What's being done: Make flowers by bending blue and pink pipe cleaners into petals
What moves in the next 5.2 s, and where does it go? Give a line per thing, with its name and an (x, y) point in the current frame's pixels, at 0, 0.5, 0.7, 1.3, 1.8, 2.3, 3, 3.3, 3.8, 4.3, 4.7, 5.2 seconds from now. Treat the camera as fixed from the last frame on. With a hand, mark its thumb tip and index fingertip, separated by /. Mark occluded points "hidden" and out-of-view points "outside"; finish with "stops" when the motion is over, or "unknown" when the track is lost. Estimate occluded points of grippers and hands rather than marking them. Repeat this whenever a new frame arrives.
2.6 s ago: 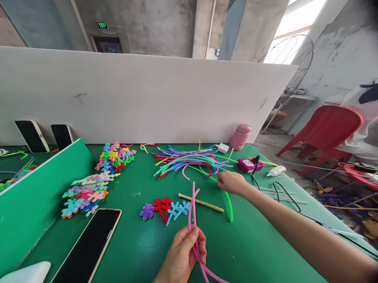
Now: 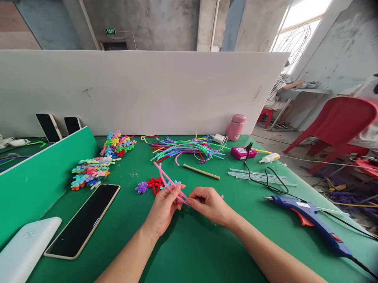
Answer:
pink pipe cleaner: (180, 198) (189, 207) (187, 203) (193, 192) (215, 171) (192, 183) (195, 171) (198, 174) (208, 167) (201, 169) (203, 169) (215, 167)
pink pipe cleaner: (183, 197) (209, 174) (213, 181) stops
left hand: (181, 186)/(185, 186) (177, 185)/(183, 199) (177, 185)/(183, 196) (184, 192)/(190, 196) (174, 187)/(186, 193) (175, 185)/(184, 188) (196, 200)/(199, 211) (202, 206)/(203, 217) (195, 198)/(200, 200) (192, 197)/(194, 202) (195, 199)/(194, 209) (195, 202)/(193, 210)
right hand: (188, 198)/(189, 207) (212, 173)/(209, 174) (207, 177)/(202, 174) (198, 181)/(193, 188) (212, 172)/(210, 169) (199, 190)/(188, 184) (198, 183)/(197, 171) (189, 191)/(183, 201) (196, 184)/(194, 193) (196, 182)/(185, 192) (193, 185)/(189, 194) (197, 180)/(195, 187)

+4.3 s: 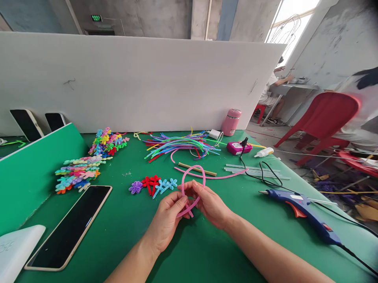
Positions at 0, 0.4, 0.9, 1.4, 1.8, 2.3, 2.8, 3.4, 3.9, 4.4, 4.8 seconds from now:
pink pipe cleaner: (198, 167) (200, 166) (212, 163) (208, 161) (183, 150) (172, 145) (176, 155) (178, 152) (179, 154) stops
left hand: (189, 196)/(191, 202) (192, 198)/(191, 208) (192, 201)/(191, 209) (195, 201)/(195, 211) (185, 193)/(184, 198) (181, 189)/(180, 198) (185, 203)/(183, 217) (177, 198)/(175, 205) (179, 199)/(177, 209) (182, 200)/(180, 212) (184, 202)/(180, 215)
right hand: (193, 181)/(182, 191) (190, 184)/(186, 193) (194, 178)/(192, 186) (205, 171)/(200, 176) (189, 185)/(185, 184) (182, 180)/(180, 184) (179, 193)/(181, 199) (188, 179)/(180, 193) (181, 188)/(173, 194) (181, 188)/(173, 194) (183, 184)/(178, 184)

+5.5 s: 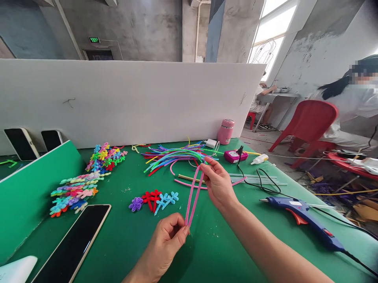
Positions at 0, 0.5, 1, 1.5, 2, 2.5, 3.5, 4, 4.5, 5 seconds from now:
pink pipe cleaner: (200, 167) (185, 169) (179, 165) (184, 166) (183, 165) (184, 164) (189, 173) (194, 175) (182, 224) (184, 220)
left hand: (190, 225)/(183, 238) (187, 222)/(182, 234) (183, 215)/(181, 225) (181, 214)/(185, 224) (181, 215)/(185, 224) (187, 215)/(190, 225) (194, 231)/(192, 248) (190, 223)/(199, 235) (182, 213)/(192, 217) (184, 214)/(190, 225)
right hand: (202, 164)/(205, 159) (184, 164)/(188, 161) (175, 200)/(174, 209) (178, 200)/(177, 209) (177, 202)/(177, 211) (179, 201)/(178, 209) (188, 165)/(193, 157) (191, 171)/(195, 164) (179, 204)/(183, 200) (187, 209)/(182, 202)

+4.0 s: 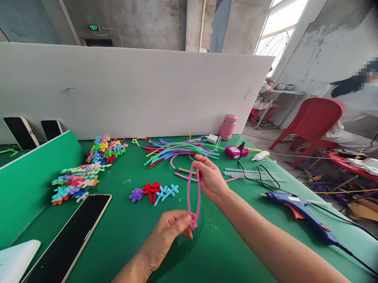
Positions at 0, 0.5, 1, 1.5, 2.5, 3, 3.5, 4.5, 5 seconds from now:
pink pipe cleaner: (194, 168) (181, 214) (183, 211) (185, 216) (169, 205) (164, 204) (166, 203) (181, 213) (181, 219)
left hand: (189, 213)/(197, 226) (181, 204)/(191, 208) (183, 206)/(189, 216) (187, 206)/(190, 220) (171, 194)/(177, 198) (165, 192)/(167, 196) (170, 189)/(172, 197) (183, 206)/(187, 215) (185, 208)/(191, 219)
right hand: (192, 163)/(195, 157) (179, 196)/(182, 192) (186, 200)/(181, 194) (185, 202)/(183, 196) (167, 240)/(172, 246) (178, 220)/(185, 233) (176, 219)/(174, 237) (185, 202)/(182, 207) (186, 204)/(183, 209)

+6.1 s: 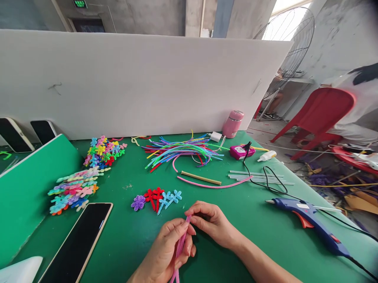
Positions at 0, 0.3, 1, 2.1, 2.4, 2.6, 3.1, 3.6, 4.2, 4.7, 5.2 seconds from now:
pink pipe cleaner: (185, 228) (186, 228) (176, 263) (168, 224) (168, 223) (168, 222) (179, 219) (178, 234) (177, 247) (174, 250) (175, 241)
left hand: (187, 220)/(192, 234) (187, 222)/(192, 235) (193, 230)/(195, 246) (171, 208)/(175, 219) (171, 208)/(175, 218) (171, 208)/(176, 218) (185, 206)/(187, 215) (185, 219)/(187, 234) (189, 223)/(190, 239) (184, 218)/(187, 230) (183, 217)/(187, 229)
right hand: (190, 218)/(184, 217) (191, 220)/(185, 218) (196, 229)/(197, 237) (189, 209)/(187, 205) (206, 186)/(206, 191) (285, 156)/(289, 161) (315, 159)/(310, 148) (188, 220)/(182, 217) (188, 221)/(194, 227) (180, 213)/(187, 218) (178, 213)/(187, 218)

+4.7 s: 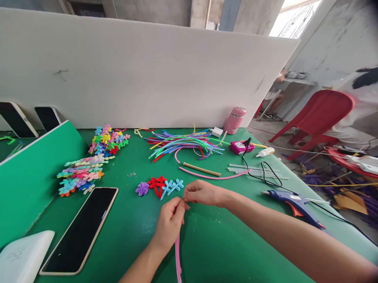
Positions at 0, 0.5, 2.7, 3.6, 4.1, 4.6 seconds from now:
pink pipe cleaner: (178, 228) (179, 220) (183, 206) (195, 200) (193, 203) (193, 204)
left hand: (187, 202)/(190, 211) (187, 200)/(190, 211) (183, 198)/(187, 196) (200, 197)/(202, 191) (195, 193)/(198, 199) (196, 194)/(197, 202)

